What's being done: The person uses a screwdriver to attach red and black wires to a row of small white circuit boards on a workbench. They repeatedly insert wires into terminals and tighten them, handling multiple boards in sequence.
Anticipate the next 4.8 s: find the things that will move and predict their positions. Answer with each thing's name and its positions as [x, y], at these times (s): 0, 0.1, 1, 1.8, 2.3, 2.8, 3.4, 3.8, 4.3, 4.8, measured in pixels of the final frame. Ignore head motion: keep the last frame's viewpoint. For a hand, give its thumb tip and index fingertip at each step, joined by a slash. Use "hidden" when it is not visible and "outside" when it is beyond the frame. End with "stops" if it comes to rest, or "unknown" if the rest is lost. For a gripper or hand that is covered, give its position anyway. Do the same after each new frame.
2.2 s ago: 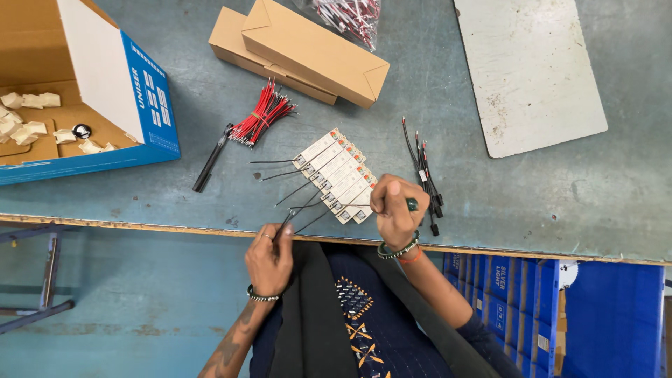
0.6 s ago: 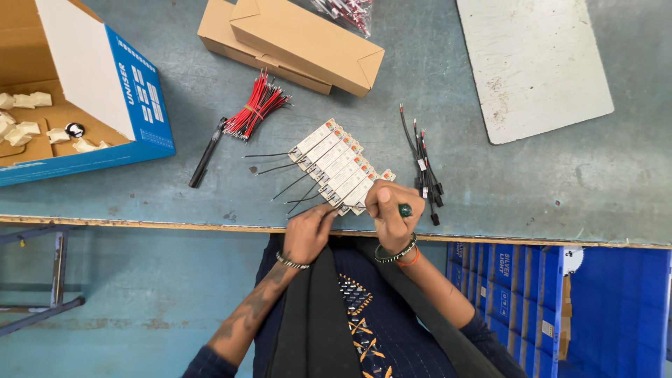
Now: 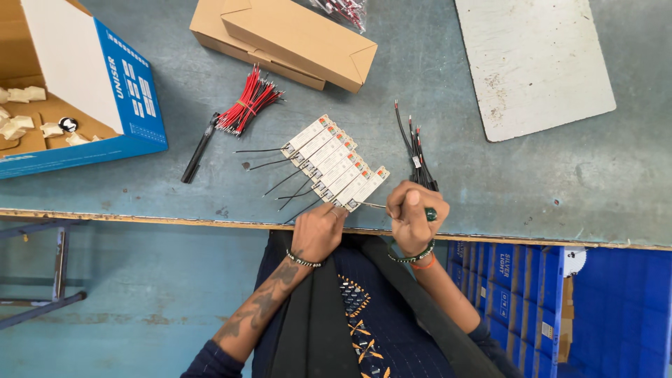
green-handled screwdriver: [402, 210] [402, 210] [397, 212] [382, 209] [302, 150] [258, 149] [261, 144] [271, 140] [345, 151] [324, 175]
bundle of red and black wires: [247, 104] [247, 104] [247, 104] [238, 104] [230, 113] [215, 128] [206, 123] [210, 123] [228, 101] [229, 120]
small bunch of red wires: hidden hidden hidden hidden hidden hidden hidden [236, 115] [316, 113] [278, 164]
left hand: [345, 215]/[345, 212] [345, 212]/[345, 210] [344, 215]/[348, 206] [247, 121]/[230, 110] [220, 108]/[237, 110] [213, 127]/[228, 130] [211, 122]/[218, 128] [215, 126]/[222, 136] [229, 117]/[217, 97] [284, 151]/[298, 167]
right hand: [414, 192]/[401, 214] [412, 193]/[399, 215] [399, 195]/[388, 217] [391, 191]/[384, 217] [281, 134]/[284, 148] [221, 124]/[231, 125] [227, 120]/[234, 120] [247, 110]/[254, 112] [342, 105]/[343, 111] [292, 160]/[292, 153]

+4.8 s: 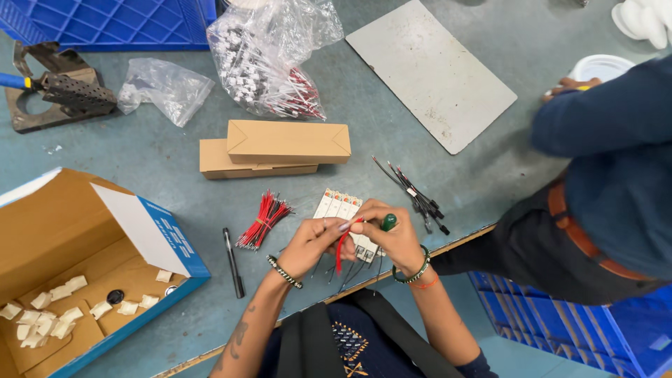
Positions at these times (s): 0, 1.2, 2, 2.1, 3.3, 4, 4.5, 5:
green-handled screwdriver: [385, 228] [388, 223] [353, 216] [352, 216] [348, 220] [377, 213] stops
small bunch of red wires: [342, 237] [310, 253] [309, 241] [309, 241] [279, 251] [318, 246] [328, 244] [329, 241]
left hand: [342, 225]/[355, 233] [323, 248]/[322, 246] [313, 240]/[310, 244] [314, 240]/[310, 244] [281, 250]/[283, 248] [327, 242]/[322, 246] [331, 241]/[327, 242] [332, 240]/[327, 242]
right hand: [355, 228]/[352, 223] [356, 221]/[355, 222] [362, 185]/[362, 215] [361, 186]/[361, 215] [349, 196]/[356, 222] [390, 184]/[387, 213] [388, 191]/[386, 218] [384, 190]/[386, 217]

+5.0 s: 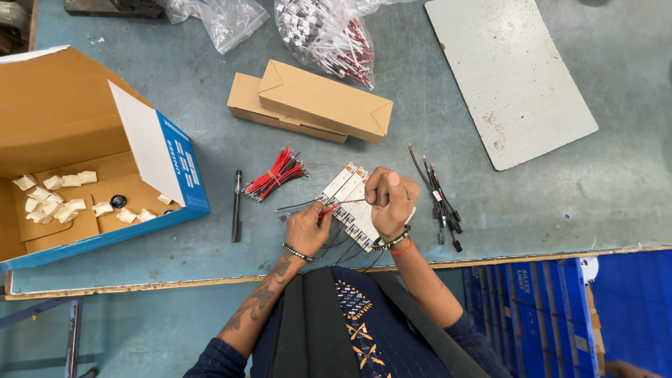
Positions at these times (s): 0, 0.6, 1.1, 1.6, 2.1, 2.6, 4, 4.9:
green-handled screwdriver: [375, 198] [369, 197] [367, 197] [368, 191] [367, 193] [368, 195] [387, 208] [394, 212]
small bunch of red wires: [327, 211] [327, 212] [327, 211] [326, 208] [329, 206] [261, 220] [340, 220] [323, 236]
left hand: [329, 211]/[324, 212] [330, 212]/[326, 212] [330, 211]/[324, 211] [330, 209]/[326, 209] [331, 207]/[329, 207] [268, 222]/[266, 212] [342, 222]/[337, 222] [298, 224]/[300, 215]
right hand: [392, 176]/[385, 205] [377, 180]/[375, 205] [374, 179]/[369, 203] [372, 173]/[367, 197] [368, 177]/[361, 198] [363, 177]/[356, 198] [392, 191]/[390, 215] [412, 189]/[406, 216]

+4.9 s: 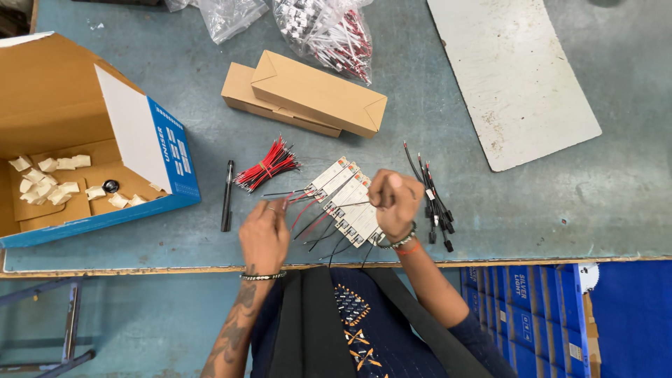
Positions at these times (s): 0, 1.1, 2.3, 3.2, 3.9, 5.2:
green-handled screwdriver: [378, 202] [388, 211] [382, 202] [330, 179] [324, 182] [312, 181]
left hand: [285, 210]/[288, 201] [337, 227]/[337, 223] [339, 223]/[334, 225] [261, 165]/[279, 167] [271, 168]/[283, 172] [270, 159]/[278, 164]
right hand: [396, 179]/[390, 207] [401, 196]/[399, 219] [392, 184]/[383, 208] [299, 165]/[304, 158] [290, 166]/[293, 165] [284, 169]/[291, 163]

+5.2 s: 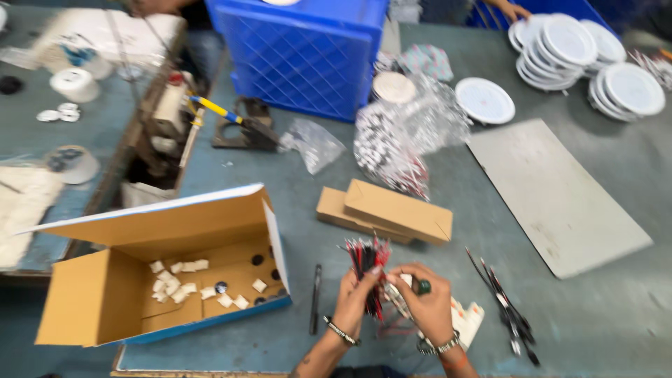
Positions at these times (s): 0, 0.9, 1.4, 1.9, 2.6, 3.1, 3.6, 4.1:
green-handled screwdriver: [418, 288] [404, 293] [419, 287] [486, 276] [426, 295] [457, 300] [486, 322] [528, 327]
bundle of red and black wires: [370, 271] [374, 271] [364, 272] [338, 251] [337, 268] stops
small bunch of red wires: hidden hidden [387, 275] [437, 252] [402, 288] [420, 293] [438, 313] [427, 323]
left hand: [376, 270]/[381, 274] [382, 281]/[379, 271] [373, 276]/[372, 274] [343, 264]/[332, 253] [400, 295]/[409, 283] [418, 298]/[420, 301] [434, 320]/[438, 322] [434, 325]/[434, 319]
right hand: [392, 278]/[396, 273] [391, 288]/[391, 279] [403, 277]/[404, 271] [466, 259]/[469, 253] [411, 291]/[411, 283] [428, 294]/[430, 291] [451, 312]/[449, 309] [499, 315]/[492, 313]

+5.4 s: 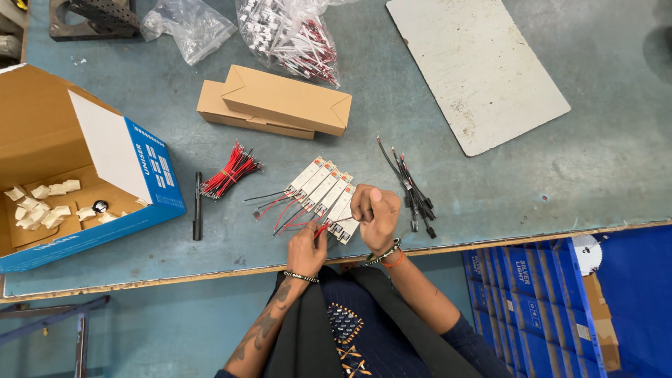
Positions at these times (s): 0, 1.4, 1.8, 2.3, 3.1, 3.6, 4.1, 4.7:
green-handled screwdriver: [362, 216] [368, 210] [393, 213] [391, 215] [391, 218] [376, 224] [373, 225] [368, 222]
small bunch of red wires: [320, 231] [285, 231] [310, 237] [327, 240] stops
left hand: [324, 231]/[319, 232] [288, 237]/[283, 226] [323, 234]/[320, 233] [331, 238]/[328, 236] [331, 237]/[325, 238] [333, 244]/[331, 240] [331, 252]/[333, 242] [330, 252]/[332, 240]
right hand: [376, 193]/[371, 220] [361, 198]/[357, 216] [390, 198]/[379, 223] [394, 201]/[387, 230] [411, 196]/[400, 222] [389, 202]/[385, 229] [385, 206]/[381, 231] [382, 206]/[379, 229]

